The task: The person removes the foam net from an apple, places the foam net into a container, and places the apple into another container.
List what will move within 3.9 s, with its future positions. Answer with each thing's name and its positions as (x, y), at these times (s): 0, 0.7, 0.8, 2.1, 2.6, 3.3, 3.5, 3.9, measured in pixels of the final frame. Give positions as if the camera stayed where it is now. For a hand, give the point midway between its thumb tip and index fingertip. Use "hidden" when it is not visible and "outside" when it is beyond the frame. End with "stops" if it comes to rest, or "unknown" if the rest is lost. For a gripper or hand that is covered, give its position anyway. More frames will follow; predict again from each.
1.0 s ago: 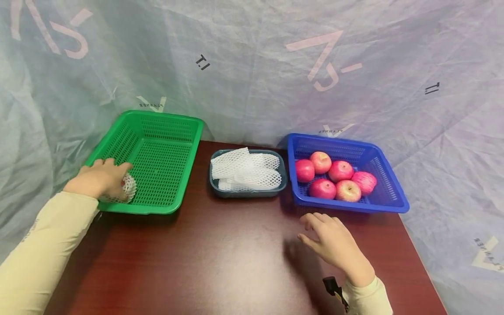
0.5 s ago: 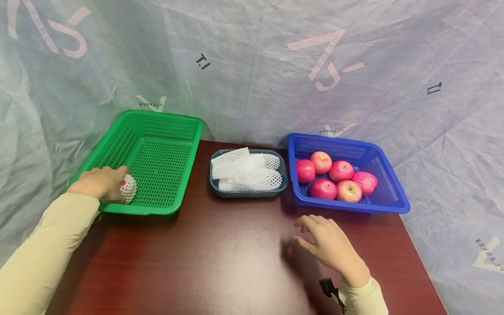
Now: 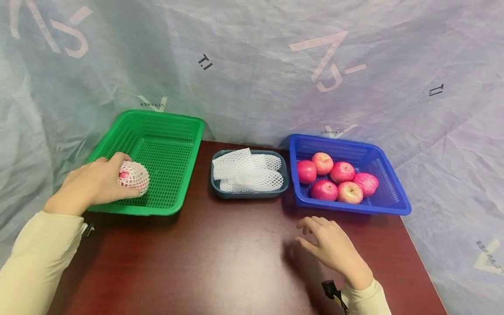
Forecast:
red apple: (132, 179) (169, 197) (183, 202) (254, 224) (278, 219) (339, 169) (338, 171) hidden
white foam net sleeve: (135, 179) (167, 197) (181, 201) (243, 225) (228, 221) (222, 222) (225, 204) hidden
left hand: (136, 177) (170, 194) (184, 199) (236, 222) (213, 219) (207, 220) (213, 200) unknown
right hand: (300, 235) (296, 232) (292, 228) (257, 227) (275, 219) (337, 170) (338, 170) unknown

